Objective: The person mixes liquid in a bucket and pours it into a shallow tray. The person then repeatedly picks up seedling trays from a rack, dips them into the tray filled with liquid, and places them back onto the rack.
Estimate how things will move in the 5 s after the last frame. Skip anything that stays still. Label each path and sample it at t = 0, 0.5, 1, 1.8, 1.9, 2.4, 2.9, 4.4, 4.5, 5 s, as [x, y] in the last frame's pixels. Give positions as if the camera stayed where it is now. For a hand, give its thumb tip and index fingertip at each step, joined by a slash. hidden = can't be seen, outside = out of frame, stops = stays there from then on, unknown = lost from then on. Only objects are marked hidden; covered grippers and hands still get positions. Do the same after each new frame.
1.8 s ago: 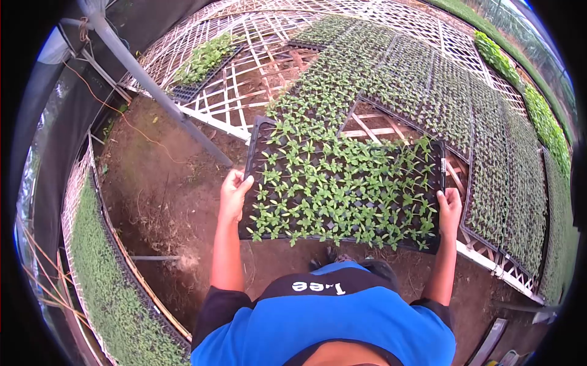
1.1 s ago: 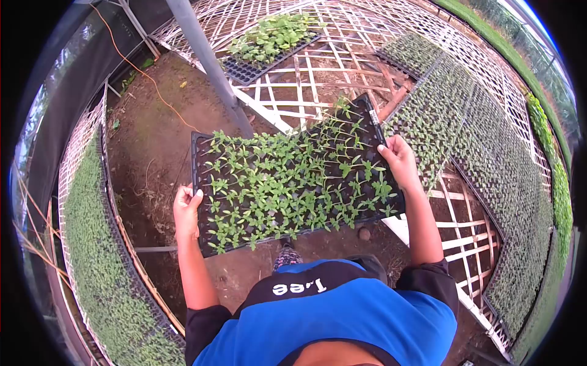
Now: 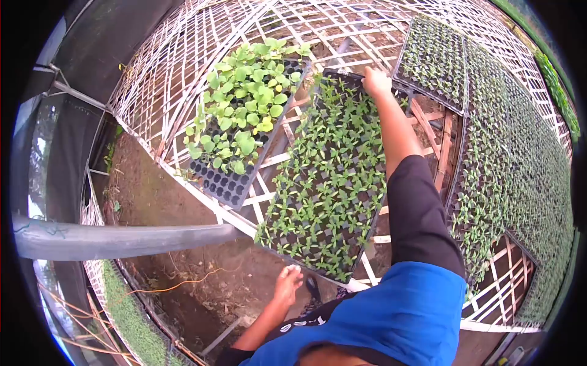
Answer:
black tray of narrow-leaf seedlings: [328, 174] [333, 173] [339, 170] [356, 57] [358, 47] [366, 40] [364, 40] [368, 36] stops
black tray of broad-leaf seedlings: [246, 114] [246, 114] [246, 114] [246, 114] [246, 114] [246, 114] [246, 114] [232, 96] [237, 92] [230, 103]
left hand: [299, 269]/[295, 268] [273, 152]/[274, 146] [294, 157]/[294, 155] [323, 31]/[317, 31] [328, 19]/[322, 19] [345, 13]/[339, 12] [334, 20]/[333, 19] [316, 43]/[316, 42] [314, 60]/[315, 58] [279, 62]/[279, 57]
right hand: [363, 78]/[368, 73] [401, 118]/[402, 111] [383, 192]/[387, 188] [395, 51]/[400, 47] [395, 37]/[400, 36] [398, 31]/[400, 30] [394, 34]/[397, 30] [252, 132]/[253, 134] [250, 137]/[250, 139] [251, 129]/[252, 134]

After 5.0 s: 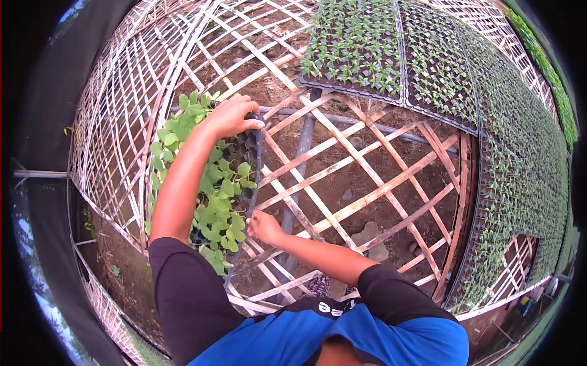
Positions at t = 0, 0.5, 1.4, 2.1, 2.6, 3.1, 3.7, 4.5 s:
black tray of broad-leaf seedlings: [204, 183] [173, 177] [181, 192] [181, 192] [181, 192] [181, 192] [181, 192] hidden
black tray of narrow-leaf seedlings: [437, 60] [437, 60] [447, 63] [483, 75] [492, 58] [541, 208] outside outside
left hand: [260, 127]/[255, 115] [237, 101]/[235, 87] [403, 223]/[405, 213] [379, 251]/[383, 242] [380, 262]/[385, 251] [436, 235]/[456, 243] outside/[437, 357] [477, 357]/[478, 355]
right hand: [248, 220]/[251, 224] [252, 203]/[249, 195] [464, 104]/[460, 108] [531, 87]/[529, 92] unknown

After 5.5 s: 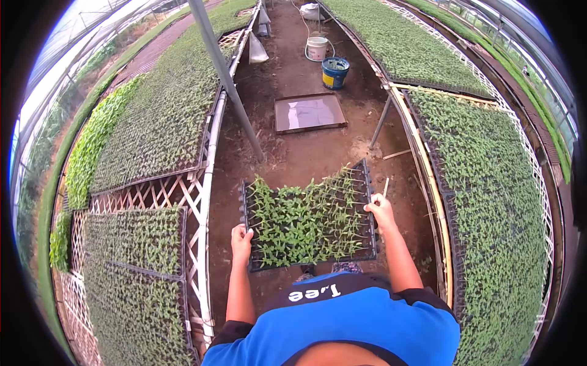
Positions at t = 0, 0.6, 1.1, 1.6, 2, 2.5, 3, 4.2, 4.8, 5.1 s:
black tray of narrow-leaf seedlings: [308, 222] [315, 89] [305, 72] [305, 94] [306, 106] [306, 114] [308, 115] [307, 115] [307, 109] [306, 87]
left hand: [251, 232]/[248, 230] [273, 97]/[271, 96] [278, 79]/[274, 80] [283, 99]/[280, 98] [279, 112]/[278, 111] [279, 118]/[276, 118] [276, 120]/[275, 120] [278, 117]/[277, 118] [284, 110]/[281, 110] [284, 91]/[281, 92]
right hand: [366, 208]/[373, 206] [351, 83]/[357, 83] [329, 66]/[332, 64] [329, 92]/[330, 91] [333, 103]/[335, 102] [337, 112]/[340, 112] [340, 113]/[341, 113] [340, 114]/[340, 115] [333, 108]/[334, 109] [329, 83]/[330, 84]

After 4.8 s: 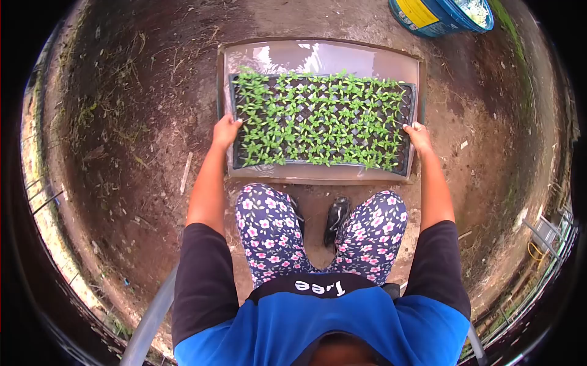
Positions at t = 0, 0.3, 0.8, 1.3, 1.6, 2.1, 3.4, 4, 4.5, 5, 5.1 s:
black tray of narrow-leaf seedlings: [321, 123] [330, 151] outside outside outside outside outside outside outside outside outside
left hand: [241, 122]/[232, 126] [206, 145]/[195, 151] [67, 294]/[67, 300] outside outside outside outside outside outside outside outside
right hand: [402, 126]/[404, 129] [453, 156]/[453, 163] unknown

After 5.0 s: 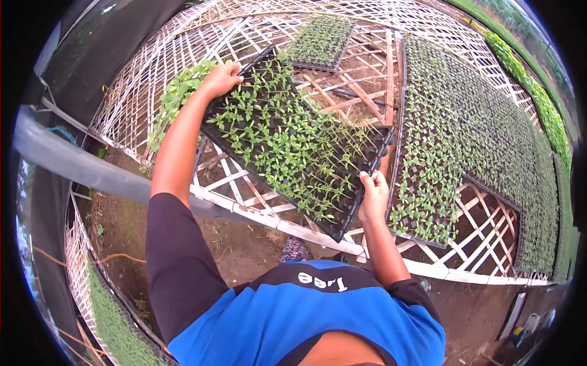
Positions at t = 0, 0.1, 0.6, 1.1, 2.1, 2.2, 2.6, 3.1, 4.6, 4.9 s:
black tray of narrow-leaf seedlings: [293, 146] [296, 127] [324, 122] [347, 134] [345, 142] [346, 142] [342, 131] [362, 91] [376, 55] [376, 55]
left hand: [241, 79]/[232, 77] [252, 64]/[242, 61] [328, 52]/[324, 48] [364, 71]/[364, 66] [300, 140]/[302, 139] [305, 141]/[303, 140] [311, 125]/[305, 126] [335, 80]/[329, 82] [339, 108]/[343, 104] [320, 144]/[325, 139]
right hand: [363, 175]/[369, 182] [357, 169]/[362, 176] [327, 198]/[329, 202] [318, 200]/[318, 205] [382, 170]/[383, 170] [380, 164]/[382, 169] [367, 145]/[371, 149] [389, 100]/[392, 104] [355, 109]/[359, 111] [361, 206]/[358, 211]

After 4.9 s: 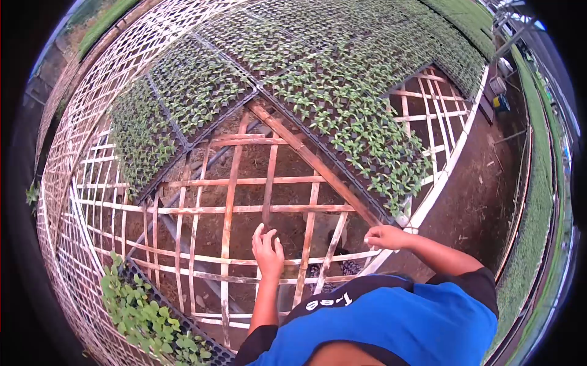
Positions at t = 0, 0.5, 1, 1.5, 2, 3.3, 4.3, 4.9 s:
black tray of narrow-leaf seedlings: [353, 133] [353, 133] [355, 125] [385, 94] [401, 61] [498, 183] [506, 116] [510, 102]
left hand: [277, 241]/[274, 233] [316, 268]/[316, 259] [370, 308]/[365, 304] [367, 326]/[362, 325] [382, 249]/[382, 242] [491, 158]/[491, 154] [507, 100]/[507, 98] [512, 87]/[512, 85]
right hand: [367, 241]/[367, 243] [413, 198]/[410, 198] [427, 174]/[431, 176] [499, 118]/[499, 121] unknown

